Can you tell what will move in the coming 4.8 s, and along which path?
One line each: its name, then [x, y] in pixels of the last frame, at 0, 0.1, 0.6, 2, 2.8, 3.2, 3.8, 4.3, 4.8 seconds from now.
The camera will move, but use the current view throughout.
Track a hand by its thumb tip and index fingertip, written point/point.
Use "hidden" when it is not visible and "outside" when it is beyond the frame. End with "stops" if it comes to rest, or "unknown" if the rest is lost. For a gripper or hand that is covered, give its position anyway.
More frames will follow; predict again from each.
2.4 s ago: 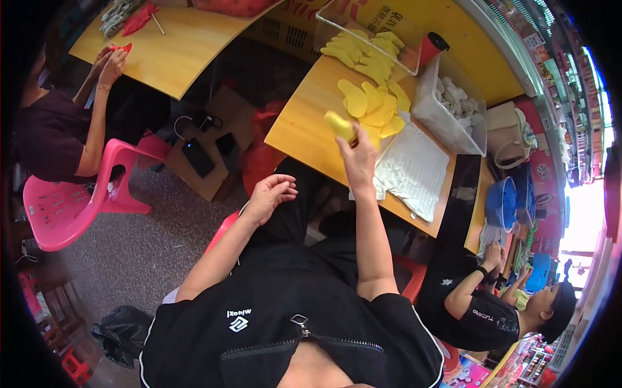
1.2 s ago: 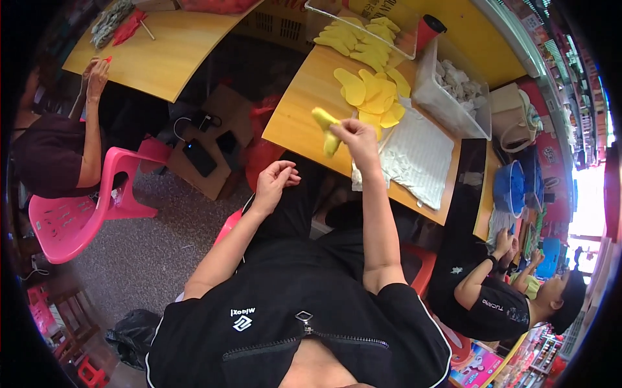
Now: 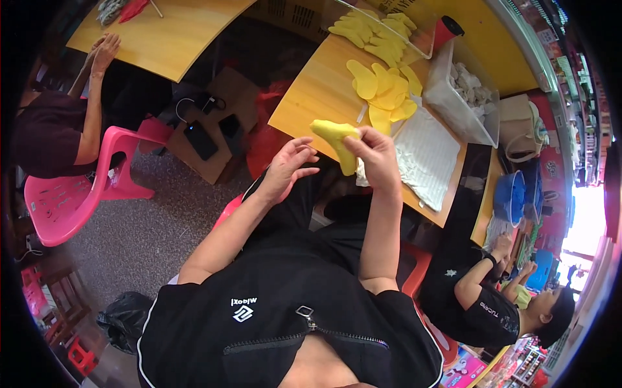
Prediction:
yellow fabric piece: [337, 140] [327, 133] [322, 134] [340, 178] [378, 9] outside [361, 7] [369, 9] [369, 9]
left hand: [306, 152]/[312, 144] [297, 162]/[303, 157] [292, 145]/[294, 137] [342, 186]/[341, 180] [363, 4]/outside outside [360, 4]/[365, 6] [342, 71]/[342, 70] [193, 282]/[190, 281]
right hand: [344, 138]/[341, 138] [332, 129]/[333, 132] [331, 134]/[335, 132] [345, 188]/[344, 179] [309, 211]/[307, 201] [307, 219]/[308, 209] [309, 213]/[311, 200] [344, 193]/[341, 186] [373, 85]/[386, 91]

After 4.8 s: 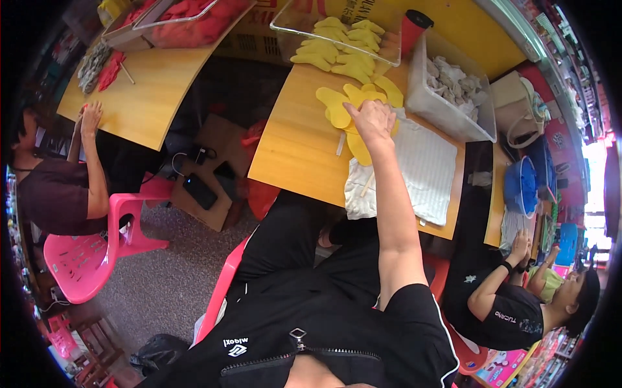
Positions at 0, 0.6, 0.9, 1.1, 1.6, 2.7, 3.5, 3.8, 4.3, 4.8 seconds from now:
yellow fabric piece: [334, 106] [334, 124] [324, 205] [334, 237] [348, 259] [341, 243] [333, 248] [331, 251] [334, 249] [341, 244]
left hand: [211, 326]/[209, 325] [284, 231]/[288, 233] [320, 211]/[327, 207] [324, 230]/[333, 225] [333, 258]/[337, 255] [335, 239]/[336, 235] [337, 240]/[343, 228] [336, 246]/[340, 237] [339, 241]/[343, 234] [340, 241]/[341, 236]
right hand: [348, 108]/[364, 111] [350, 141]/[356, 143] [322, 231]/[330, 227] [347, 228]/[347, 222] [356, 249]/[354, 246] [343, 251]/[348, 250] [334, 251]/[332, 248] [332, 254]/[332, 248] [340, 253]/[343, 246] [347, 249]/[350, 248]

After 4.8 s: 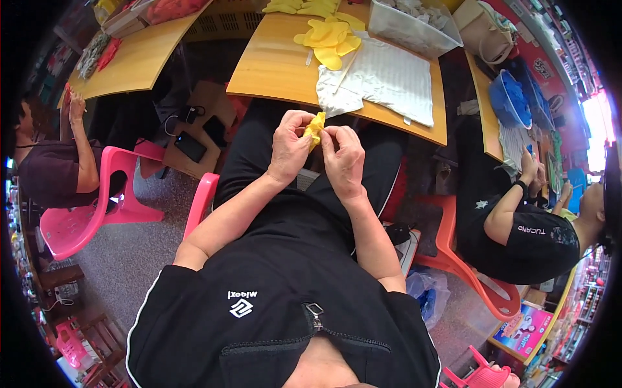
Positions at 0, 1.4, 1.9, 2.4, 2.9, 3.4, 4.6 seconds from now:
yellow fabric piece: [316, 127] [313, 133] [315, 132] [306, 137] [304, 132] [301, 130] [303, 127]
left hand: [316, 130]/[316, 123] [309, 134]/[307, 129] [315, 137]/[309, 128] [313, 141]/[316, 134] [309, 136]/[312, 126] [306, 130]/[309, 120] [303, 125]/[313, 128]
right hand: [323, 133]/[327, 134] [324, 135]/[330, 141] [315, 136]/[315, 141] [296, 150]/[303, 150] [293, 151]/[297, 148] [310, 139]/[314, 134] [322, 134]/[324, 128]

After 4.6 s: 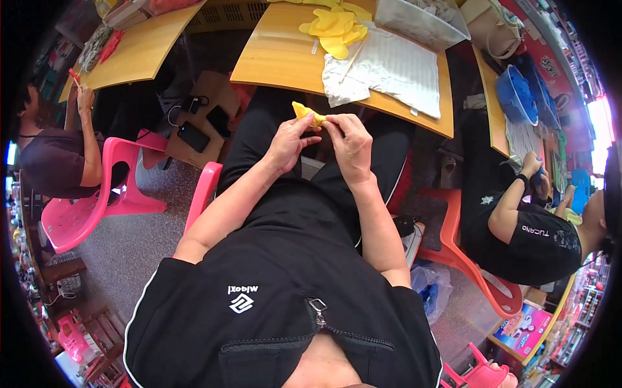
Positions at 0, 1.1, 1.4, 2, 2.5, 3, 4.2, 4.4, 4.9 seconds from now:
left hand: [307, 113]/[318, 117] [299, 111]/[309, 116] [291, 108]/[299, 109] [296, 109]/[302, 105] [299, 104]/[305, 101] [296, 105]/[304, 101] [297, 112]/[301, 112] stops
right hand: [327, 123]/[330, 117] [320, 127]/[324, 127] [317, 127]/[317, 129] [318, 130]/[322, 126] [337, 120]/[333, 121] [321, 124]/[318, 121] [313, 132]/[318, 126] [316, 131]/[320, 127] [322, 124]/[319, 125]

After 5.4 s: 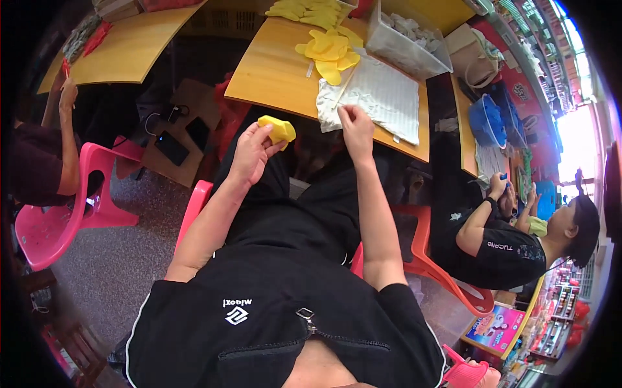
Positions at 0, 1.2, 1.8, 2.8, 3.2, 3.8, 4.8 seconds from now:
yellow fabric piece: [278, 129] [263, 130] [262, 129] [288, 145] [281, 140] [287, 138] [282, 141]
thin wooden stick: [346, 85] [307, 153] [311, 157] [302, 167] [294, 162] stops
left hand: [270, 125]/[276, 122] [249, 119]/[266, 120] [249, 117]/[265, 118] [283, 136]/[292, 139] [270, 121]/[284, 122] [279, 124]/[292, 130] [279, 127]/[289, 132]
right hand: [339, 110]/[342, 111] [339, 174]/[338, 170] [338, 174]/[339, 170] [308, 168]/[300, 173] [298, 162]/[290, 169] [303, 161]/[295, 176] [299, 164]/[292, 177]

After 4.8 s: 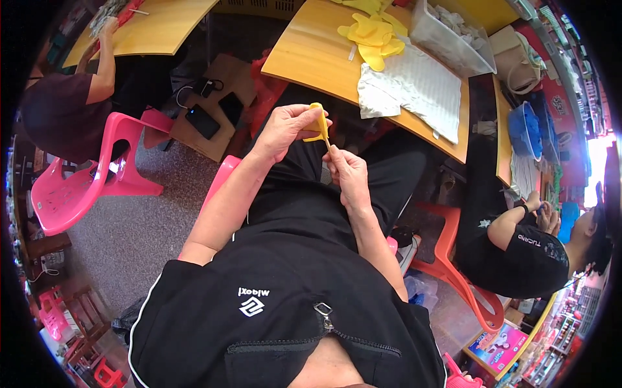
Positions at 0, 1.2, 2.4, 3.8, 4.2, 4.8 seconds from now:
yellow fabric piece: [318, 122] [320, 122] [325, 114] [325, 119] [329, 108] [335, 111]
thin wooden stick: [328, 146] [332, 147] [336, 144] [323, 147] [343, 147] [349, 143]
left hand: [316, 107]/[325, 114] [314, 103]/[325, 104] [324, 97]/[331, 99] [306, 90]/[327, 90] [310, 99]/[325, 89] [325, 113]/[329, 100]
right hand: [333, 147]/[325, 161] [338, 146]/[330, 160] [343, 144]/[334, 159] [328, 150]/[323, 162] [346, 142]/[337, 155] [355, 140]/[344, 154]

